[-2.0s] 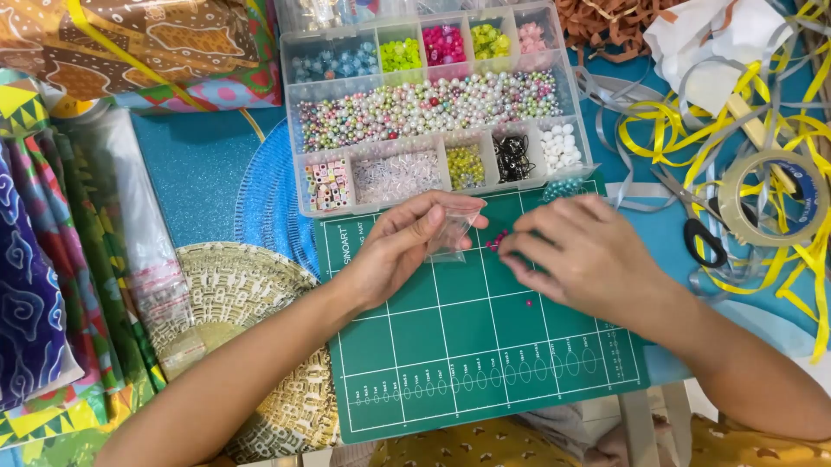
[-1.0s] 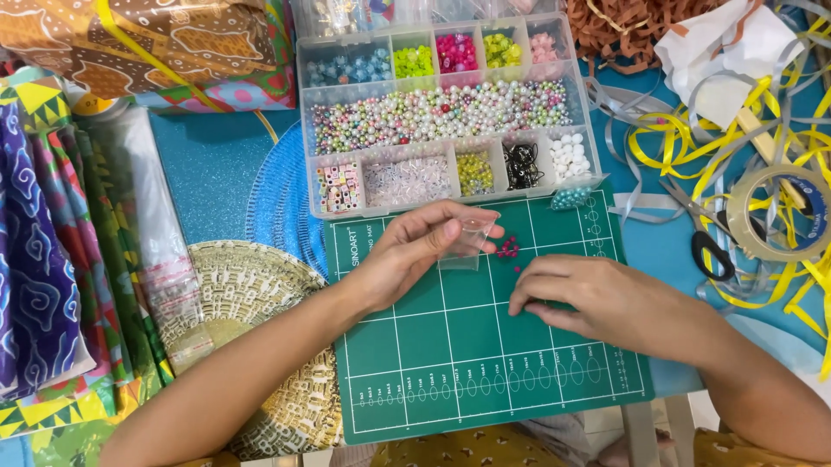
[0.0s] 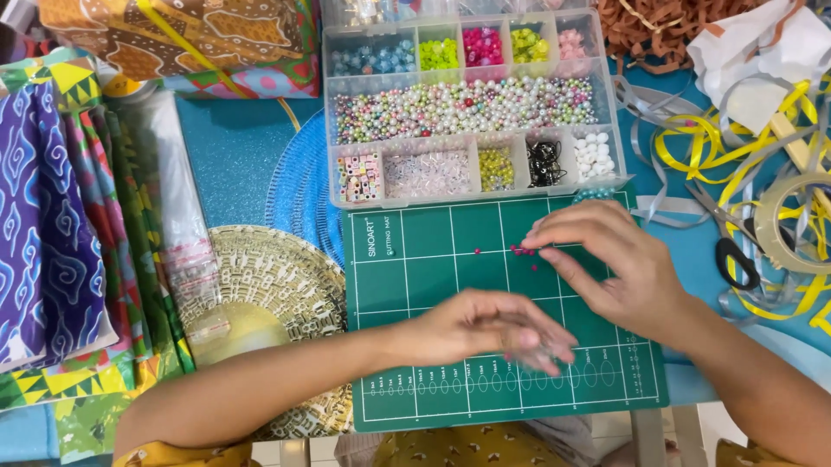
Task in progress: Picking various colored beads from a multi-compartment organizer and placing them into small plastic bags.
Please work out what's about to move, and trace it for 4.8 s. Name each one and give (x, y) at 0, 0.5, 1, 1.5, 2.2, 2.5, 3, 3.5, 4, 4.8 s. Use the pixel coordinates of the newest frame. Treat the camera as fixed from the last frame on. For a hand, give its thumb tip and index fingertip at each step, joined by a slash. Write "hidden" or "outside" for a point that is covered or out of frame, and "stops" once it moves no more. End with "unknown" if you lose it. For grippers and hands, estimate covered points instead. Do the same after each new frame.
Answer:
small clear zip bag: (532, 350) (529, 380) (534, 380) (539, 373) (540, 368) (540, 377) (529, 336) (509, 286) (511, 290) (499, 266)
left hand: (534, 341)/(567, 338) (535, 371)/(572, 380) (536, 367)/(570, 373) (537, 364)/(573, 365) (536, 361)/(571, 362) (534, 377)/(572, 377) (535, 336)/(568, 324) (513, 270)/(537, 269) (511, 276)/(544, 275) (497, 245)/(528, 246)
right hand: (544, 254)/(527, 246) (395, 268)/(377, 269) (504, 128)/(492, 105) (655, 166)/(696, 138) (639, 158)/(639, 156) (505, 272)/(472, 261) (538, 246)/(519, 246) (543, 264)/(547, 250) (601, 207)/(619, 168) (616, 170)/(622, 174)

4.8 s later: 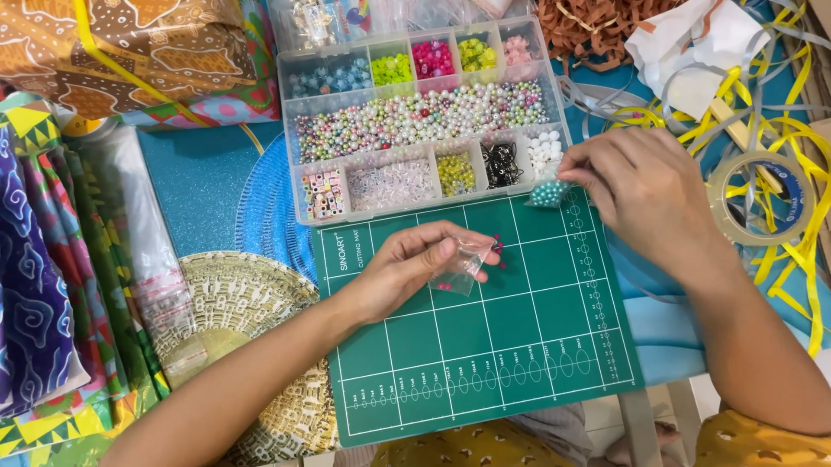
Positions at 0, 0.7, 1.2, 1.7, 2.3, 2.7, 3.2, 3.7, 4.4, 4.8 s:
small clear zip bag: (461, 267) (459, 264) (459, 265) (469, 283) (457, 258) (458, 262) (460, 262) (470, 282) (469, 280) (459, 263)
left hand: (456, 247)/(487, 246) (453, 245)/(486, 245) (453, 245)/(487, 243) (475, 274)/(500, 268) (451, 237)/(482, 238) (452, 242)/(484, 243) (454, 244)/(486, 243) (478, 268)/(498, 262) (475, 267)/(497, 264) (456, 239)/(488, 240)
right hand: (565, 165)/(571, 168) (558, 180)/(563, 175) (517, 266)/(497, 268) (523, 253)/(534, 217) (518, 241)/(508, 222) (505, 257)/(486, 222) (507, 253)/(492, 224) (512, 261)/(516, 234) (514, 257)/(521, 233) (520, 236)/(517, 204)

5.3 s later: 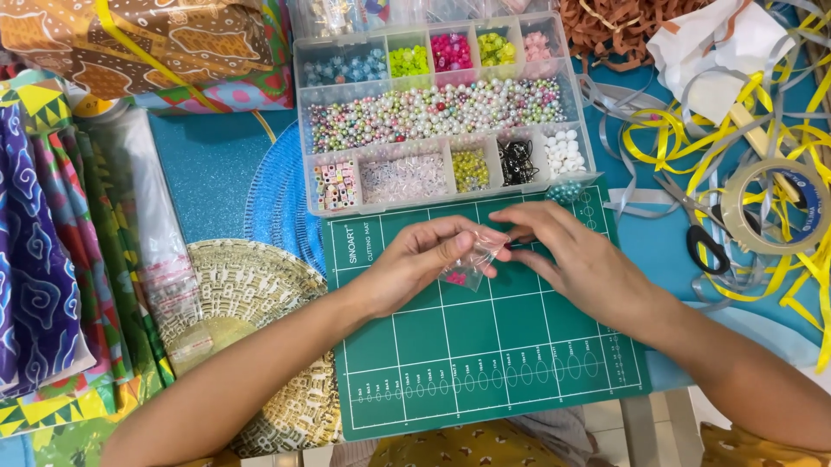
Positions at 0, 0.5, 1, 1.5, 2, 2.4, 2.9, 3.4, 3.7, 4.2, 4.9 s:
small clear zip bag: (470, 261) (471, 260) (472, 263) (481, 280) (483, 280) (480, 279) (468, 259) (470, 260) (476, 277) (483, 276) (470, 257)
left hand: (469, 234)/(501, 239) (471, 233)/(501, 238) (475, 237)/(506, 239) (490, 262)/(512, 260) (496, 269)/(512, 266) (491, 263)/(510, 262) (467, 227)/(497, 235) (469, 229)/(500, 237) (486, 257)/(510, 255) (490, 264)/(510, 261) (468, 229)/(500, 234)
right hand: (515, 253)/(498, 215) (521, 248)/(499, 221) (528, 243)/(507, 219) (535, 249)/(536, 231) (529, 262)/(529, 244) (532, 260)/(526, 254) (507, 261)/(495, 221) (509, 254)/(495, 226) (527, 250)/(535, 218) (521, 253)/(523, 224) (516, 254)/(510, 209)

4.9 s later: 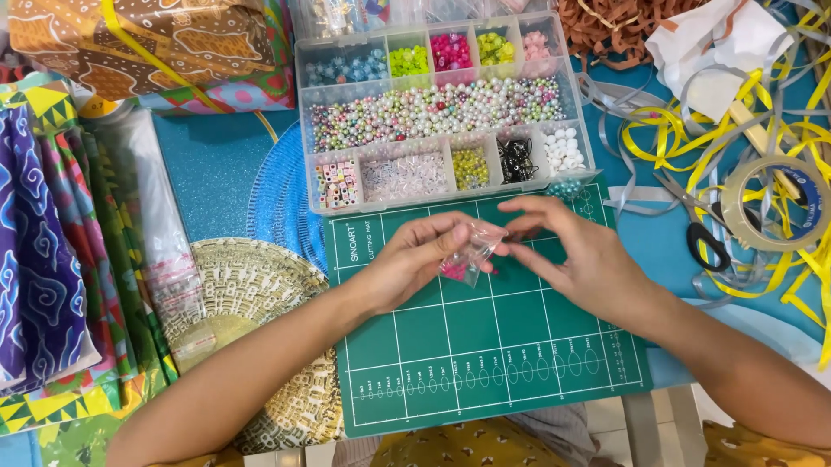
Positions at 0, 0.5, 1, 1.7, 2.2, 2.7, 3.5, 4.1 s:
small clear zip bag: (469, 254) (469, 255) (470, 257) (479, 274) stops
left hand: (466, 226)/(499, 231) (469, 228)/(500, 232) (472, 231)/(502, 234) (490, 261)/(507, 258) (486, 256)/(508, 256) (475, 251)/(507, 245) stops
right hand: (515, 251)/(509, 206) (496, 270)/(486, 234) (508, 260)/(501, 236) (514, 258)/(523, 236) (525, 251)/(531, 233) (506, 111)/(496, 96) (441, 48)/(449, 65) (435, 61)/(450, 69)

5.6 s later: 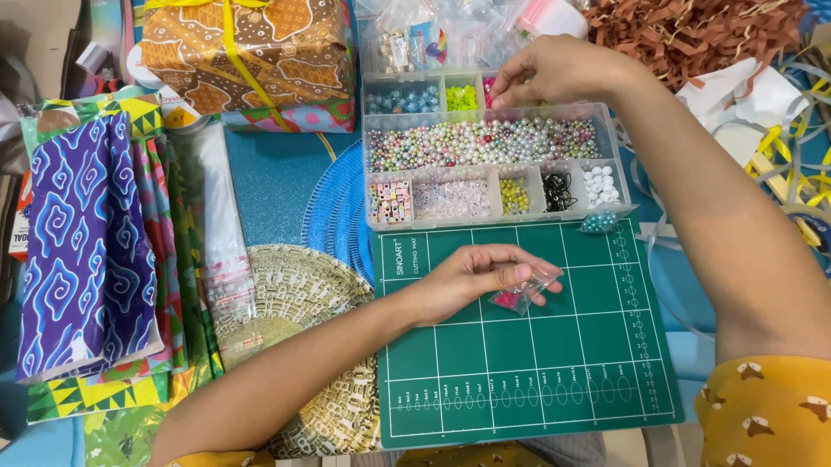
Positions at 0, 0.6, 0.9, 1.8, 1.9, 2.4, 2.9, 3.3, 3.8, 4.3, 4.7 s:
small clear zip bag: (523, 291) (504, 272) (505, 264) (511, 263) (510, 263) (514, 265) (535, 277) (539, 284) (538, 282) (519, 260) (520, 263)
bunch of magenta beads: (495, 101) (543, 138) (534, 269) (545, 270) (545, 270) (542, 272) (547, 273) (552, 274) (559, 275) (543, 272) hidden
left hand: (528, 273)/(555, 273) (512, 253)/(534, 251) (508, 241)/(532, 240) (508, 239)/(536, 241) (510, 239)/(537, 243) (511, 242)/(540, 243) (542, 273)/(557, 261) (544, 282)/(559, 272) (544, 278)/(559, 273) (515, 237)/(544, 239) (517, 241)/(544, 244)
right hand: (501, 101)/(496, 101) (553, 142)/(542, 141) (547, 273)/(542, 267) (564, 288)/(555, 256) (557, 277)/(550, 256) (555, 273)/(554, 265) (567, 260)/(565, 249) (566, 279)/(561, 269) (570, 277)/(570, 250) (555, 274)/(549, 261) (555, 271)/(549, 269)

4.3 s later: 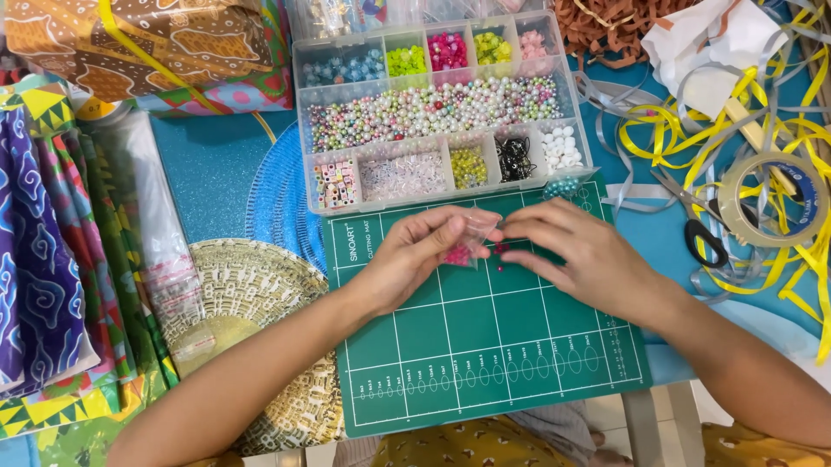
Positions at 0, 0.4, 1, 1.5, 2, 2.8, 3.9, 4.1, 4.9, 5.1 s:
small clear zip bag: (470, 239) (471, 242) (472, 243) (473, 244) (473, 245) (489, 262) (490, 262) (491, 261) (472, 247) (473, 247)
left hand: (462, 215)/(497, 214) (464, 219)/(497, 219) (468, 223)/(499, 222) (469, 225)/(498, 222) (474, 230)/(502, 225) (497, 258)/(514, 251) (495, 257)/(514, 250) (493, 259)/(512, 251) (472, 235)/(501, 229) (471, 232)/(502, 227)
right hand: (511, 250)/(503, 237) (514, 246)/(507, 244) (509, 243)/(507, 240) (508, 238)/(508, 235) (507, 234)/(503, 234) (520, 248)/(511, 245) (527, 250)/(524, 230) (527, 247)/(526, 230) (558, 231)/(518, 209) (530, 239)/(512, 225)

